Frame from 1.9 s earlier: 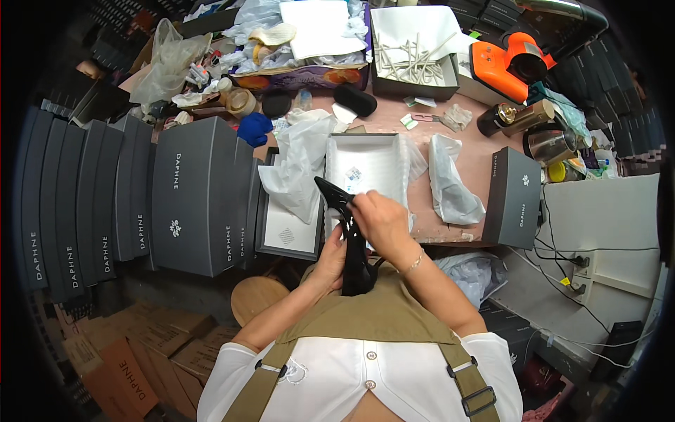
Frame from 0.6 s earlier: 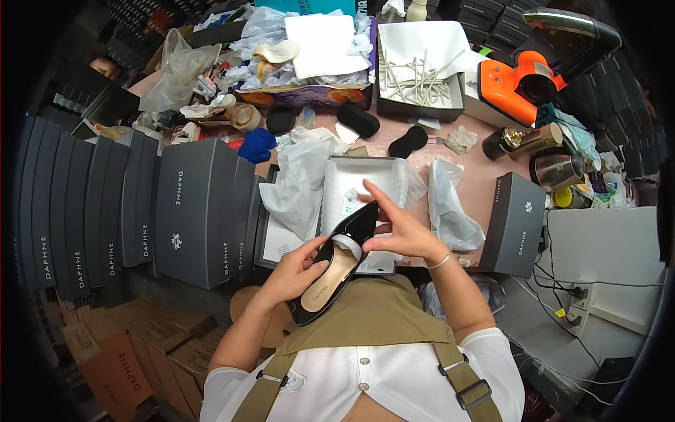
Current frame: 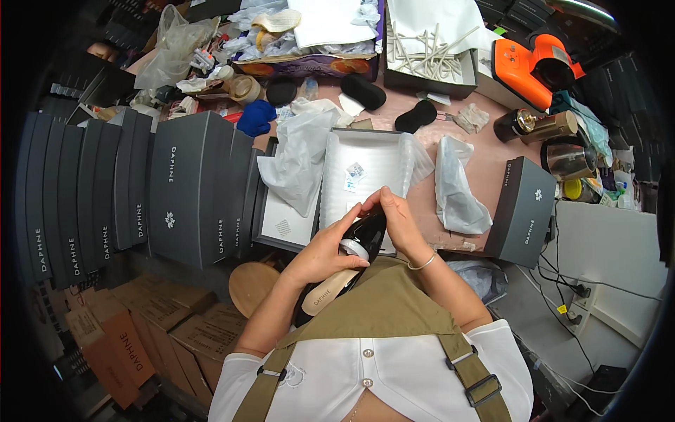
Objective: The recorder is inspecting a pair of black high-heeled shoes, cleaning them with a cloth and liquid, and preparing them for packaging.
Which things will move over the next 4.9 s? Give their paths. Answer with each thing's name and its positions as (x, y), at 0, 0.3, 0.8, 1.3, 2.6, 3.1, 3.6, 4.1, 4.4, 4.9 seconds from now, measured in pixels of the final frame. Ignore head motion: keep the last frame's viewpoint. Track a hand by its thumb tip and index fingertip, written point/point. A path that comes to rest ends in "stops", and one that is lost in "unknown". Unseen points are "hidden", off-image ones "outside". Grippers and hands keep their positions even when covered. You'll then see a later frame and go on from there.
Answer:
black patent high-heeled shoe: (344, 264) (341, 267) (335, 265) (341, 246) (338, 247) (343, 246) (362, 191) (367, 192) (370, 193) (375, 195)
black patent high-heeled shoe: hidden hidden hidden hidden hidden hidden hidden (403, 181) (373, 202) (331, 231)
black polishing sponge: (416, 116) (416, 116) (416, 116) (416, 116) (392, 177) (415, 207) (411, 110) stops
white fabric shoe bag: (459, 188) (459, 188) (459, 188) (459, 188) (459, 188) (459, 188) (454, 184) (377, 178) (327, 220) (288, 201)
left hand: (367, 266)/(359, 206) (362, 268)/(357, 210) (356, 265)/(350, 216) (361, 241)/(352, 196) (360, 238)/(339, 195) (360, 235)/(343, 194) (366, 198)/(340, 154) (355, 198)/(361, 184) (287, 215)/(318, 199) (246, 190)/(279, 169)
right hand: (383, 190)/(365, 207) (383, 206)/(366, 212) (383, 261)/(380, 240) (456, 207)/(475, 188) (402, 193)/(387, 168) (426, 219)/(417, 202) (458, 203)/(470, 181) (389, 212)/(401, 185) (320, 198)/(324, 195) (360, 188)/(363, 188)

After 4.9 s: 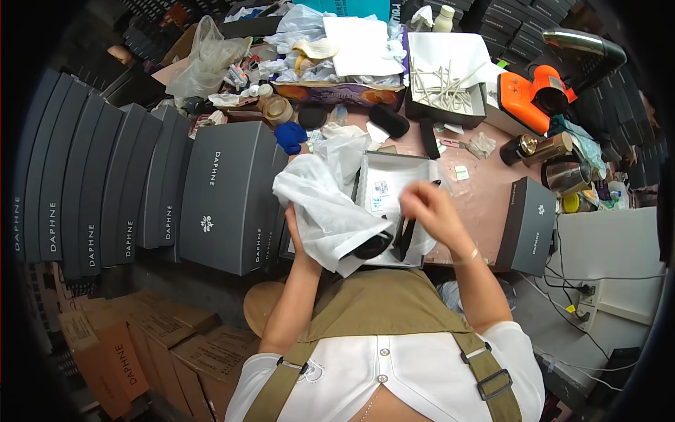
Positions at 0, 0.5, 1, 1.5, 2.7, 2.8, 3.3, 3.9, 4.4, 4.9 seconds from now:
black patent high-heeled shoe: (368, 243) (399, 224) (369, 210) (352, 209) (352, 242) (357, 254) (356, 249) (347, 261) (366, 256) (368, 261)
white fabric shoe bag: (327, 214) (284, 173) (302, 189) stops
white shoe support stick: hidden (408, 228) (376, 232) hidden hidden hidden hidden hidden hidden hidden
white foam toe insert: hidden (379, 216) (359, 200) (344, 191) (386, 180) stops
crumpled white paper wad: hidden hidden hidden (345, 196) (343, 225) (350, 217) (379, 187) stops
left hand: (289, 201)/(319, 184) (249, 178)/(251, 160) (366, 212)/(369, 199) (317, 195)/(355, 192) (325, 228)/(350, 224) (331, 233)/(358, 229) (330, 229)/(355, 224) (318, 209)/(325, 209) (338, 201)/(349, 201) (343, 204)/(353, 203)
right hand: (401, 201)/(402, 201) (431, 232)/(424, 220) (387, 244)/(392, 229) (413, 142)/(417, 122) (356, 231)/(361, 225) (350, 237)/(353, 234) (345, 249)/(345, 235) (319, 244)/(327, 244) (351, 237)/(353, 228) (354, 239)/(360, 237)

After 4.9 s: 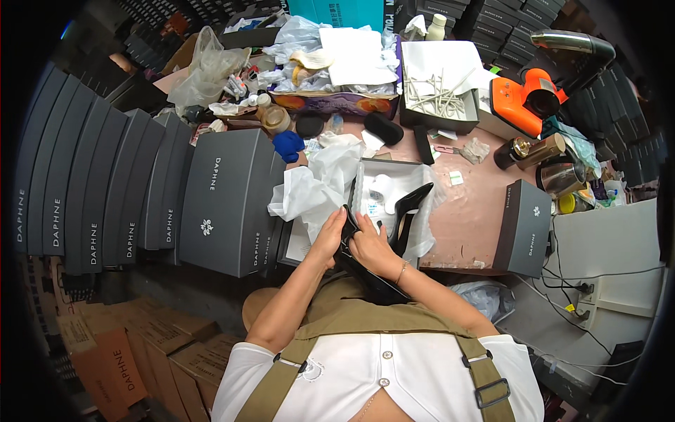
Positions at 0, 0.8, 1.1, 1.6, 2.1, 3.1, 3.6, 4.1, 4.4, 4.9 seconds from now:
black patent high-heeled shoe: (365, 265) (356, 262) (352, 251) (338, 251) (341, 245) (360, 246) (348, 243) (352, 246) (370, 252) (371, 255)
white foam toe insert: (383, 187) (383, 187) (383, 187) (383, 187) (383, 187) (383, 187) (383, 187) (379, 194) (353, 179) (351, 186)
white oval card insert: (393, 200) (393, 200) (393, 200) (393, 200) (391, 183) (354, 228) (345, 232) (347, 233) (373, 239) (364, 242)
left hand: (340, 209)/(350, 209) (324, 208)/(338, 212) (316, 217)/(339, 211) (304, 230)/(340, 229) (315, 231)/(342, 226) (330, 227)/(356, 221) (340, 233)/(352, 229) (359, 249)/(337, 218) (368, 249)/(354, 212) (369, 255)/(354, 218)
right hand: (350, 243)/(356, 242) (327, 245)/(336, 249) (336, 242)/(341, 239) (396, 195)/(402, 186) (404, 174)/(404, 170) (367, 246)/(362, 236) (368, 207)/(370, 197) (385, 189)/(378, 170) (364, 173)/(358, 161) (360, 179)/(351, 171)

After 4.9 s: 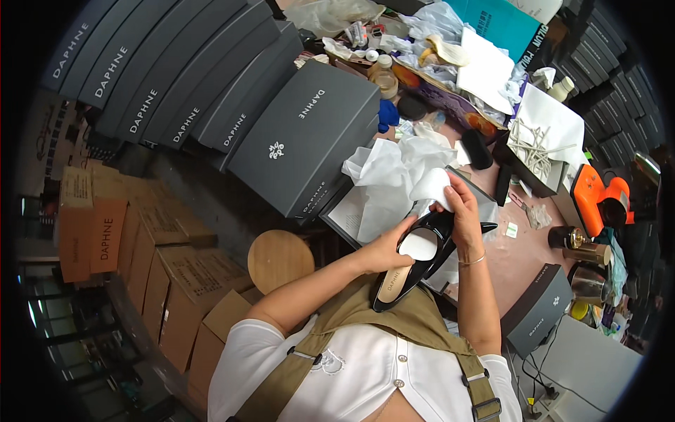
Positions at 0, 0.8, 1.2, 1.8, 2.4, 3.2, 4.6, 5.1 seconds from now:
black patent high-heeled shoe: (444, 251) (444, 251) (444, 251) (444, 251) (444, 251) (444, 251) (452, 232) (459, 233)
black patent high-heeled shoe: (416, 258) (399, 248) (407, 241) (402, 242) (406, 251) (400, 240) (380, 215) (397, 216)
white foam toe insert: (431, 187) (417, 246) (467, 222) (413, 225) (401, 227) hidden hidden hidden
white oval card insert: (419, 245) (400, 233) (414, 229) hidden hidden hidden hidden hidden
crumpled white paper wad: (453, 198) (453, 198) (453, 198) (453, 198) (453, 198) (399, 217) hidden hidden
left hand: (415, 259)/(418, 217) (402, 246)/(399, 220) (407, 238)/(412, 220) (403, 223)/(406, 215) (400, 240)/(392, 225) (399, 230)/(387, 213) (371, 212)/(389, 215) (383, 209)/(408, 222)
right hand: (446, 186)/(440, 174) (412, 253)/(417, 233) (471, 227)/(463, 216) (424, 228)/(427, 219) (407, 225)/(404, 188) (402, 236)/(406, 221) (435, 246)/(444, 235) (446, 250)/(441, 245)

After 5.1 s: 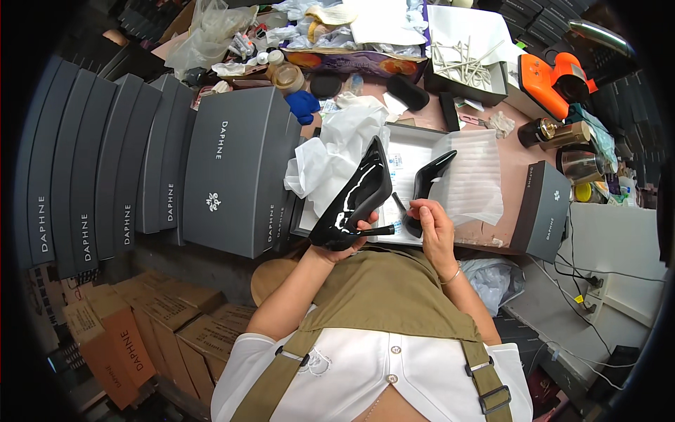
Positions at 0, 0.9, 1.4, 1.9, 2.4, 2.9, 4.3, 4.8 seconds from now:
black patent high-heeled shoe: (356, 200) (409, 192) (389, 209) (396, 219) (394, 208) (383, 207) (367, 208) (372, 227)
small white cleaning cloth: (360, 102) (360, 102) (360, 102) (360, 102) (360, 102) (360, 102) (366, 92) (391, 232)
left hand: (340, 200)/(370, 200) (343, 175)/(347, 164) (332, 177)/(357, 169) (351, 191)/(365, 174) (385, 189)/(358, 164) (400, 232)/(339, 173) (342, 168)/(358, 164) (338, 178)/(355, 170)
right hand: (421, 208)/(414, 205) (455, 207)/(439, 191) (455, 194)/(420, 202) (439, 251)/(419, 218) (422, 247)/(412, 224) (410, 246)/(400, 226) (370, 73)/(371, 74) (413, 243)/(402, 233)

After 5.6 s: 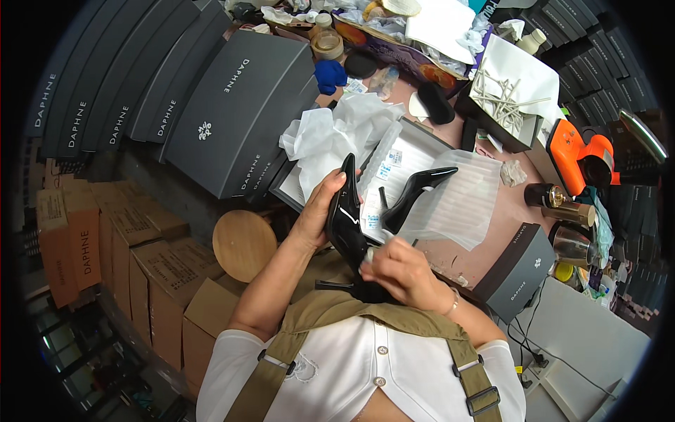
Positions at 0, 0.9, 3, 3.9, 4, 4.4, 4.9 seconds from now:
black patent high-heeled shoe: (349, 228) (353, 218) (318, 194) (384, 237) (383, 238) (380, 232) (377, 234)
small white cleaning cloth: (371, 254) (372, 252) (330, 19) (391, 240) (391, 249) (417, 244) (410, 169)
left hand: (342, 173)/(361, 173) (348, 164)/(366, 161) (307, 150)/(327, 149) (395, 178)/(409, 181) (394, 180)/(408, 183) (388, 178)/(403, 178) (385, 171)/(400, 168)
right hand: (366, 271)/(364, 263) (373, 273)/(369, 258) (335, 29)/(337, 18) (392, 258)/(392, 247) (393, 267)/(392, 259) (390, 268)/(388, 260) (410, 193)/(411, 184)

